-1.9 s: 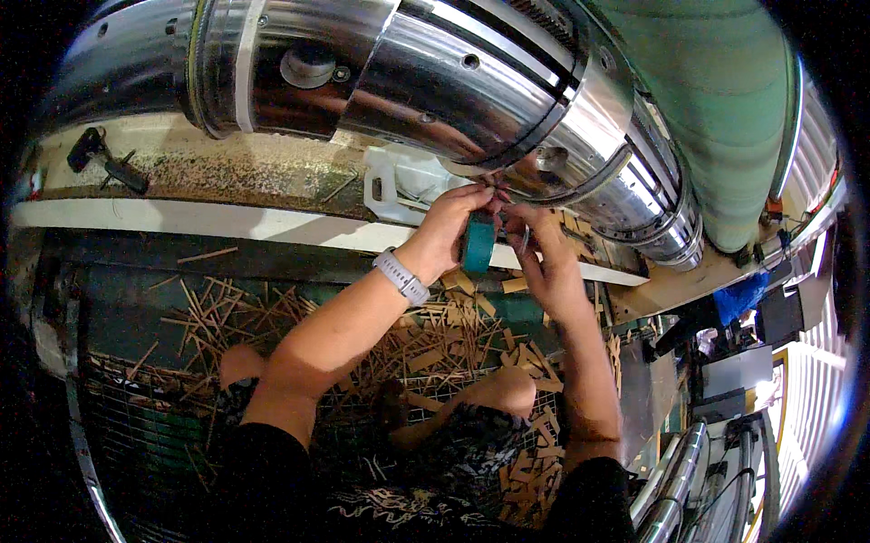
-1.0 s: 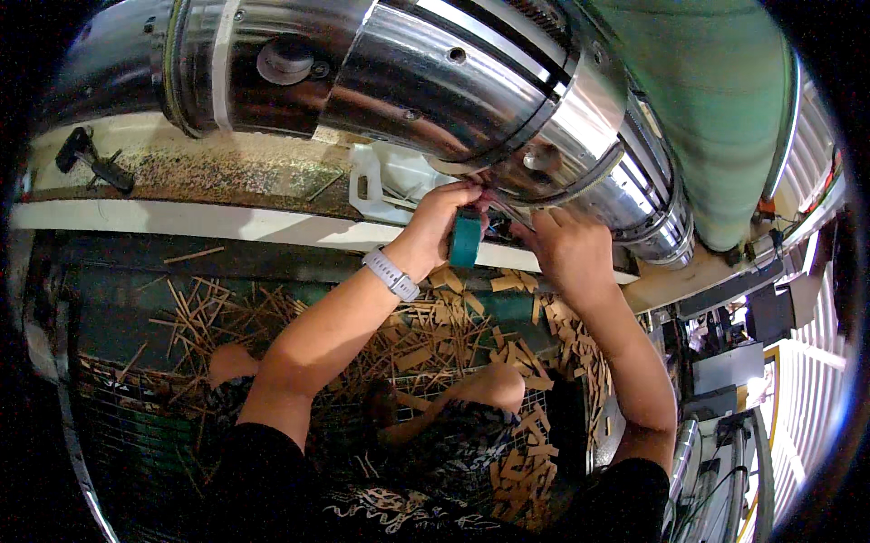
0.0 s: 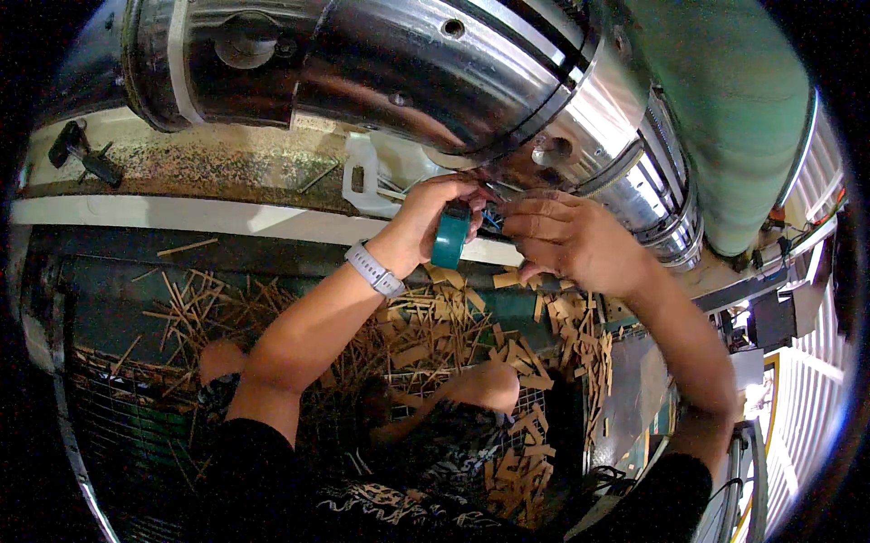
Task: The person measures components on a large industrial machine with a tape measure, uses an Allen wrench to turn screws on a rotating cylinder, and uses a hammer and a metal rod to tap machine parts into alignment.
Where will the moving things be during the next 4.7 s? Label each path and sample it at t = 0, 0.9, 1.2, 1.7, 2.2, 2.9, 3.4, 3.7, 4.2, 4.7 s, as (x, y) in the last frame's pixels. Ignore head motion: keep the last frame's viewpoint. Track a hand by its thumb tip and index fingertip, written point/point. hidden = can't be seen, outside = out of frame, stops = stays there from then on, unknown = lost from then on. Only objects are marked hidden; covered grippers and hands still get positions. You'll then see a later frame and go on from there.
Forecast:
silver Allen wrench: (496, 198) (546, 242) (470, 198) (468, 196) (460, 201) (421, 209) (445, 188) (454, 187) (511, 221) (477, 209)
left hand: (472, 183)/(485, 193) (264, 211)/(244, 200) (264, 207)/(244, 196) (261, 211)/(241, 196) (261, 210)/(244, 201) (256, 218)/(242, 208) (265, 207)/(248, 196) (266, 207)/(248, 195) (268, 207)/(248, 196) (475, 250)/(467, 212)
right hand: (531, 276)/(533, 247) (494, 241)/(499, 230) (475, 211)/(465, 223) (475, 208)/(474, 221) (460, 212)/(447, 232) (455, 192)/(411, 195) (453, 201)/(436, 224) (461, 200)/(450, 215) (485, 208)/(488, 202) (458, 198)/(478, 198)

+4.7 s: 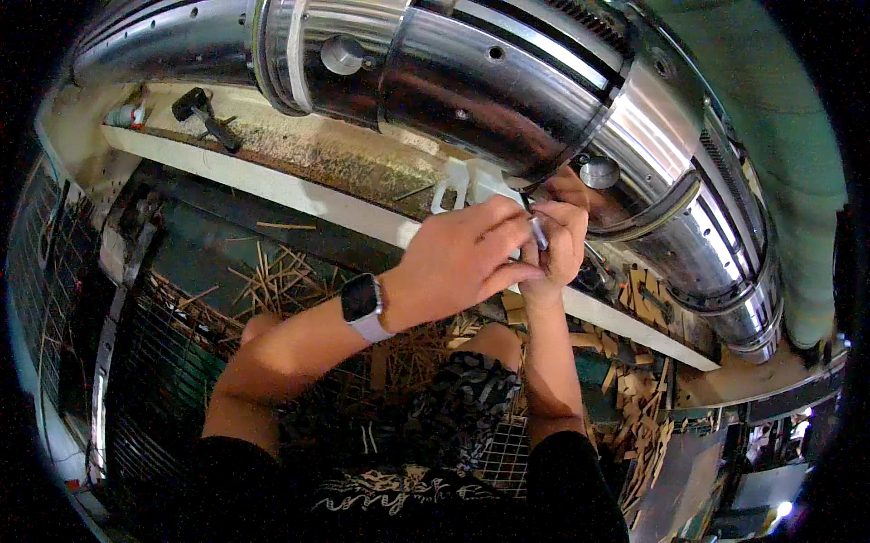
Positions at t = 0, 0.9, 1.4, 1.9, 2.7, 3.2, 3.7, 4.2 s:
silver Allen wrench: (537, 229) (574, 240) (543, 242) (563, 237) (526, 219) (518, 216) hidden hidden
left hand: (527, 265)/(524, 227) (564, 246)/(564, 231) (544, 252)/(554, 233) (560, 248)/(572, 225) (328, 198)/(317, 188) (329, 197)/(318, 183) (318, 201)/(316, 193) (324, 204)/(314, 195)
right hand: (525, 220)/(540, 220) (529, 232)/(536, 214) (535, 226)/(539, 211) (537, 229)/(542, 217) (527, 233)/(526, 252) (515, 226)/(501, 245) (539, 232)/(499, 230) (517, 220)/(478, 215)

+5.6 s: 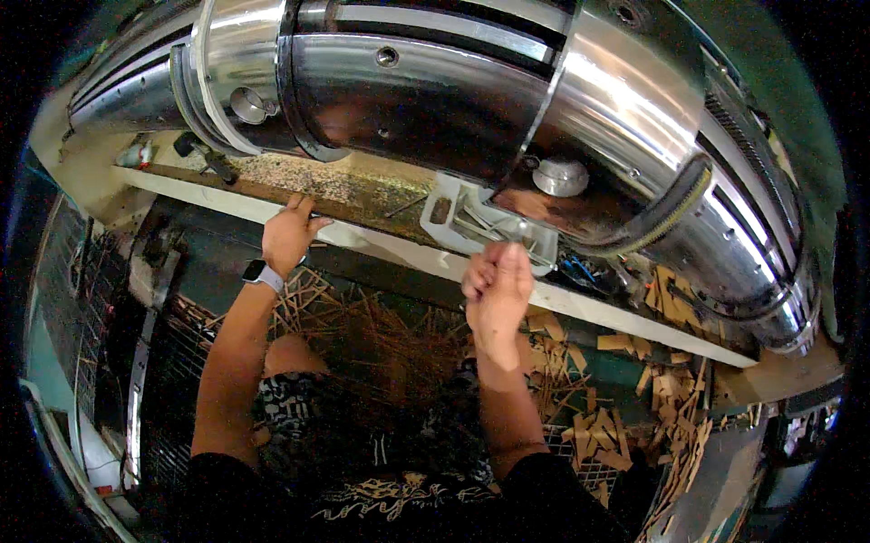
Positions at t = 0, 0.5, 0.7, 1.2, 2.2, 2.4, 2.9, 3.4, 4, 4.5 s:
silver Allen wrench: hidden (502, 235) (498, 237) (522, 234) (486, 277) (444, 278) (371, 188) (345, 200) (321, 192) (320, 171)
left hand: (325, 219)/(306, 210) (321, 222)/(301, 211) (319, 221)/(299, 209) (327, 218)/(308, 206) (333, 221)/(313, 207) (339, 219)/(321, 205) (341, 220)/(329, 207) (330, 228)/(306, 199) (308, 208)/(295, 192) (291, 172)/(291, 172)
right hand: (518, 246)/(495, 259) (497, 244)/(479, 258) (500, 249)/(488, 267) (524, 242)/(514, 261) (491, 291)/(493, 291) (434, 298)/(434, 294) (342, 178)/(331, 171) (330, 188)/(316, 173) (331, 181)/(314, 161) (337, 183)/(316, 160)

